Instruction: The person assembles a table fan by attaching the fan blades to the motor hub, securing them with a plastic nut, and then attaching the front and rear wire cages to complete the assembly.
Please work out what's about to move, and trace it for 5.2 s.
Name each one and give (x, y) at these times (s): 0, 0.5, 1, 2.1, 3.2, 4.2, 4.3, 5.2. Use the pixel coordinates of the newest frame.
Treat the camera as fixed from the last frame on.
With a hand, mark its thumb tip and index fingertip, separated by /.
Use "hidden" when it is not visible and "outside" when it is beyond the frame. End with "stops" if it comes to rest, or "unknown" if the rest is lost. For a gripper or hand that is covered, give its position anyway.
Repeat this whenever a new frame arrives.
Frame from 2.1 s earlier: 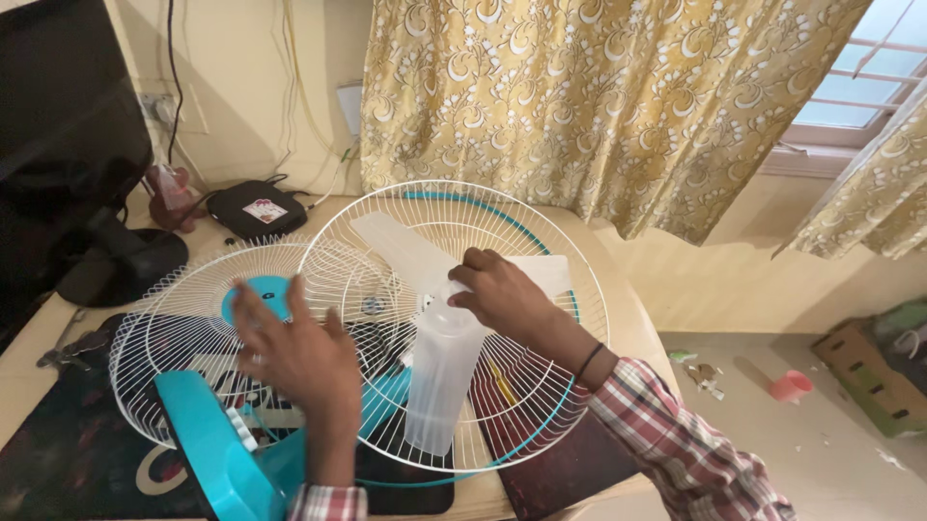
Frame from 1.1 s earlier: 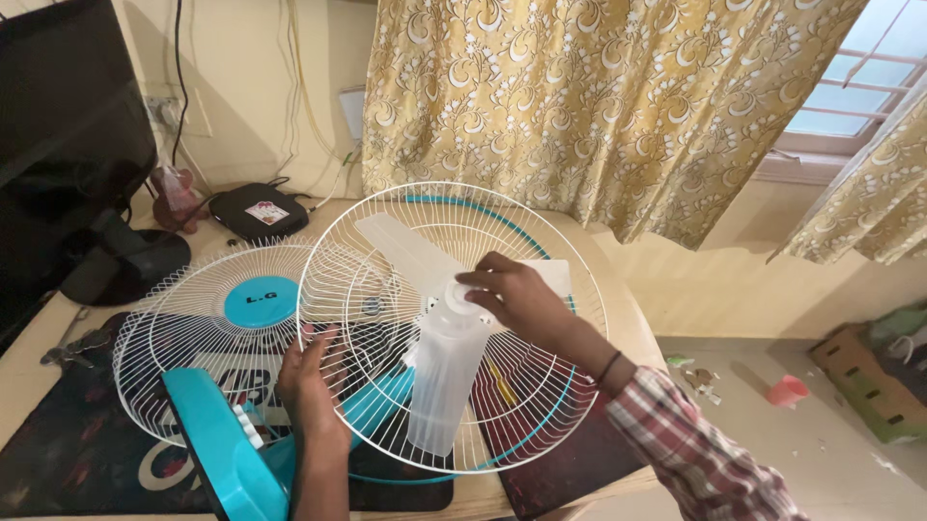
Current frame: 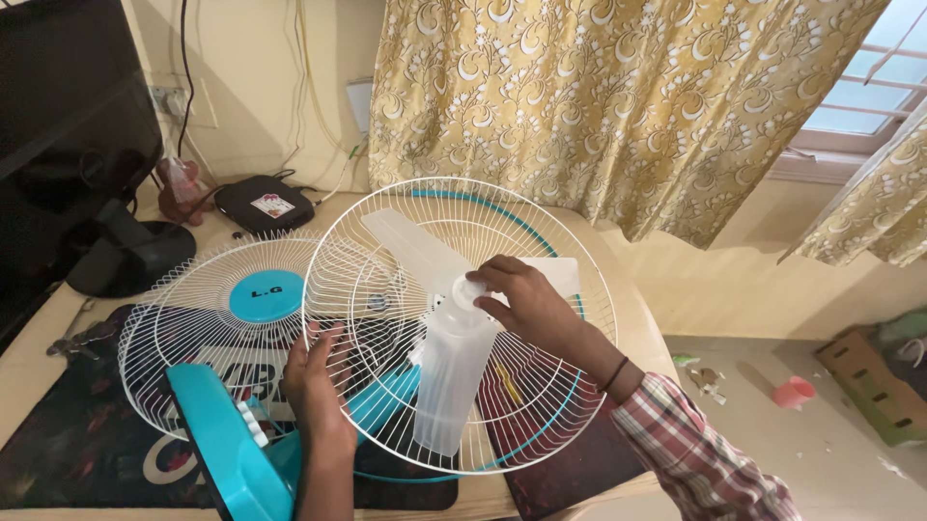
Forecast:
left hand: (326, 338)/(319, 322) (327, 336)/(320, 321) (327, 335)/(322, 321) (325, 334)/(319, 319) (408, 313)/(373, 273) (474, 332)/(445, 274) stops
right hand: (477, 303)/(470, 278) (474, 310)/(469, 281) (456, 294)/(501, 297) (449, 297)/(489, 284) (468, 316)/(459, 291) (472, 304)/(463, 289) (472, 306)/(460, 292) (463, 288)/(477, 280)

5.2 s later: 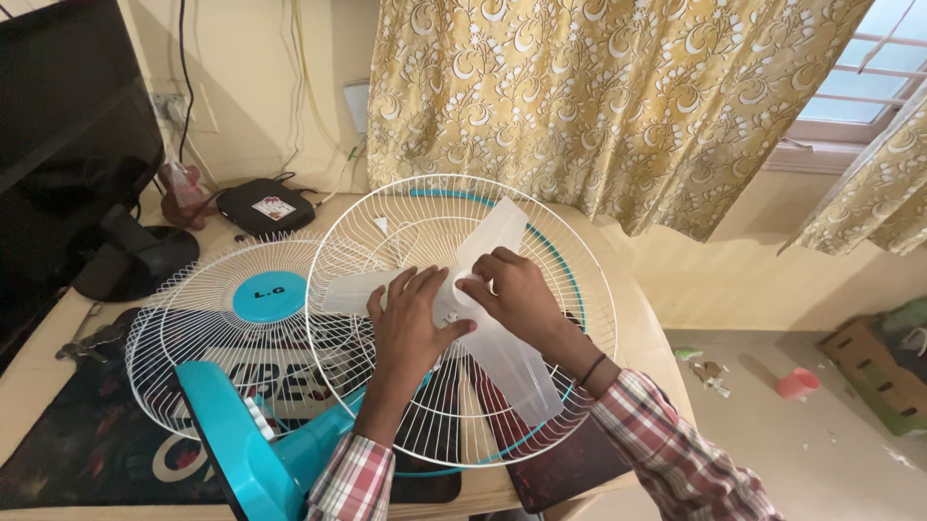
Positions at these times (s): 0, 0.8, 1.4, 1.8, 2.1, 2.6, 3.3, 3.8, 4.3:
right hand: (461, 286)/(475, 277) (466, 292)/(462, 261) (476, 306)/(452, 284) (462, 290)/(469, 274) (478, 304)/(457, 288) (459, 288)/(474, 273) (477, 267)/(478, 254) (470, 303)/(464, 283) (468, 270)/(481, 263)

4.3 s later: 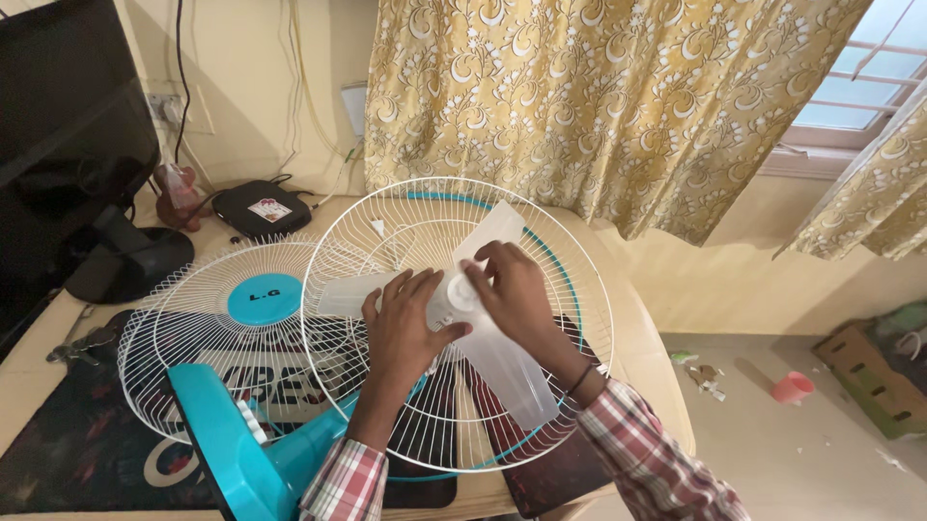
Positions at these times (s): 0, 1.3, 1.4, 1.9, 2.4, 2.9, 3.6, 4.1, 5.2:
right hand: (464, 271)/(477, 264) (466, 303)/(457, 287) (471, 306)/(455, 293) (459, 277)/(476, 278) (476, 306)/(452, 296) (459, 277)/(471, 277) (467, 292)/(459, 271) (447, 278)/(480, 282) (459, 267)/(487, 276)

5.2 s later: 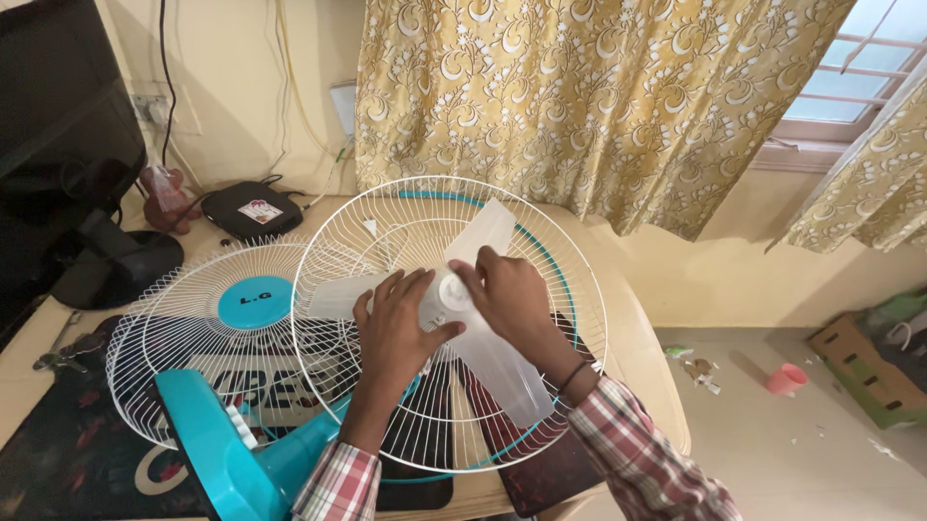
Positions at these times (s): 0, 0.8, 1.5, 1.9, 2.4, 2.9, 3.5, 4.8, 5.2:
right hand: (453, 266)/(482, 274) (449, 303)/(455, 287) (436, 280)/(481, 290) (441, 290)/(476, 291) (442, 300)/(466, 281) (437, 271)/(481, 283) (442, 277)/(477, 297) (452, 263)/(485, 283) (443, 281)/(479, 294)

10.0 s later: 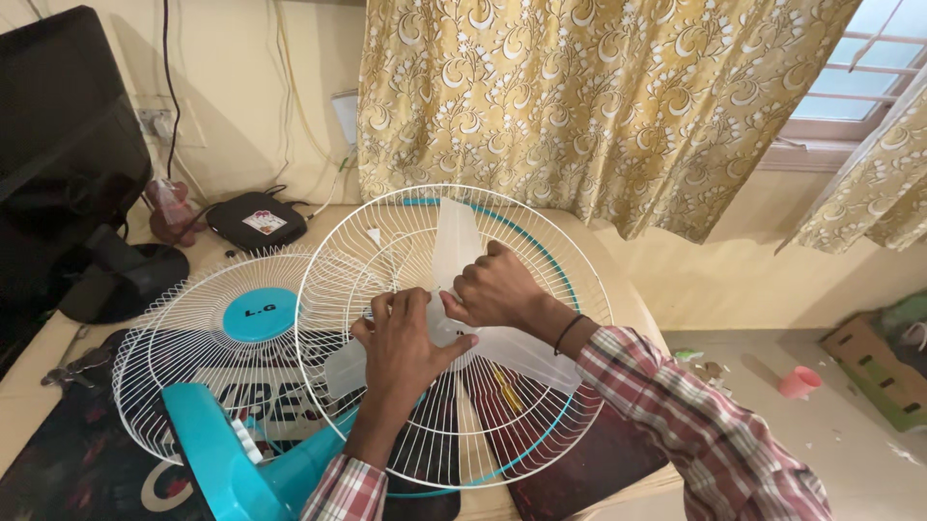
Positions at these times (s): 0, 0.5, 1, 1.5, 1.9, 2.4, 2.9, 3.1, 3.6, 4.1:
white plastic blade nut: (455, 301) (462, 307) (465, 306) (462, 300) (459, 295) (450, 288) (446, 286) (449, 283) (454, 287) (457, 280)
translucent three-blade fan propeller: (449, 311) (458, 317) (462, 317) (465, 314) (457, 307) (449, 301) (445, 299) (448, 297) (453, 301) (456, 294)
left hand: (477, 347)/(427, 305) (478, 345)/(428, 303) (471, 346)/(427, 296) (460, 357)/(419, 302) (451, 399)/(419, 342) (421, 369)/(400, 340) (383, 457)/(372, 446) (386, 442)/(367, 431) (396, 416)/(378, 394) (405, 402)/(381, 389)
right hand: (446, 294)/(485, 298) (457, 293)/(489, 294) (605, 325)/(615, 321) (587, 348)/(603, 326) (590, 341)/(604, 322) (589, 356)/(587, 335) (585, 353)/(572, 334) (583, 358)/(574, 339) (593, 363)/(585, 342) (586, 359)/(585, 334)

